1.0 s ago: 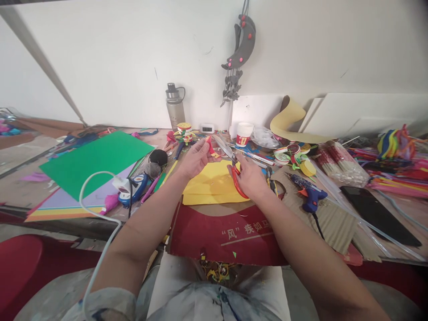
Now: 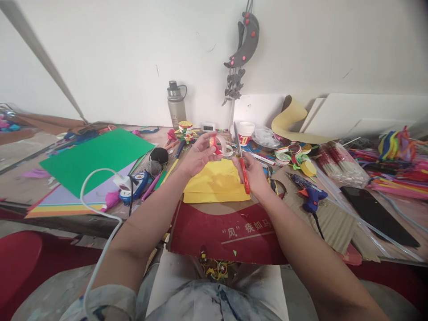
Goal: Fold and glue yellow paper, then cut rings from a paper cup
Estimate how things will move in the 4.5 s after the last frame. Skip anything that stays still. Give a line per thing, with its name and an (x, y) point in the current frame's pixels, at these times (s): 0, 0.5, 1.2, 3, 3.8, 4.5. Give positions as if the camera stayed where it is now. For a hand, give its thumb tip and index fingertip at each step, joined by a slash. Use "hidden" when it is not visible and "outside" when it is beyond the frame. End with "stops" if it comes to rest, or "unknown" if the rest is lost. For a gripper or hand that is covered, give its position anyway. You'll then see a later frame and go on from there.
red-handled scissors: (241, 160) (243, 156) (258, 154) (241, 159) (234, 159) (235, 160)
small red paper cup piece: (215, 146) (227, 159) (212, 169) (203, 177) stops
white paper cup ring: (227, 151) (227, 151) (227, 151) (219, 132) stops
left hand: (217, 148)/(216, 135) (234, 169)/(231, 150) (212, 173)/(217, 166) (226, 135)/(219, 140) (228, 137)/(220, 145) (226, 134)/(215, 141)
right hand: (230, 157)/(236, 163) (224, 161)/(237, 154) (247, 143)/(252, 154) (230, 156)/(229, 155) (227, 161)/(229, 156) (229, 162)/(230, 156)

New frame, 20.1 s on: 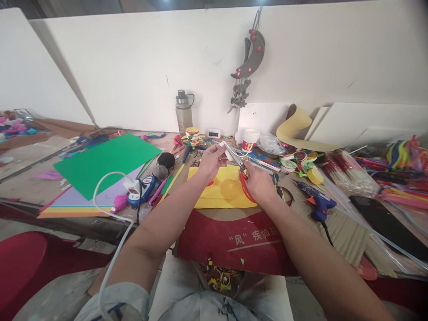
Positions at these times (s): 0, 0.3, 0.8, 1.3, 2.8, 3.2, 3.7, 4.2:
red-handled scissors: (243, 169) (243, 170) (243, 168) (243, 169) (244, 167) (244, 168) (253, 166) (255, 165)
white paper cup ring: (225, 150) (225, 149) (227, 150) (225, 150) (228, 151) (229, 151) (233, 149) (236, 149)
left hand: (231, 143)/(222, 152) (231, 142)/(222, 151) (235, 144)/(228, 153) (229, 142)/(223, 148) (235, 145)/(226, 152) (235, 146)/(224, 152) (238, 147)/(232, 147) (240, 146)/(235, 151)
right hand: (244, 173)/(243, 166) (244, 173)/(243, 168) (244, 172)/(244, 166) (243, 173)/(242, 168) (247, 171)/(245, 165) (245, 172)/(243, 167) (239, 160)/(247, 167) (244, 161)/(248, 165)

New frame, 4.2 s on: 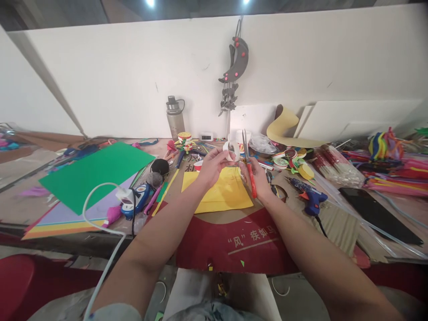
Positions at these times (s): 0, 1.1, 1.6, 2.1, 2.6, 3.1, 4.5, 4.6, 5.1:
red-handled scissors: (249, 166) (264, 160) (258, 163) (252, 165) (252, 165) (237, 168) stops
white paper cup ring: (229, 152) (241, 160) (237, 165) (231, 165) (237, 169) hidden (215, 152) stops
left hand: (233, 149)/(228, 154) (236, 149)/(239, 158) (241, 161)/(241, 155) (236, 157)/(235, 157) (239, 165)/(233, 167) unknown
right hand: (237, 163)/(242, 166) (248, 159)/(249, 159) (244, 162)/(243, 164) (236, 163)/(239, 165) (235, 163)/(242, 161) (237, 172)/(233, 164) stops

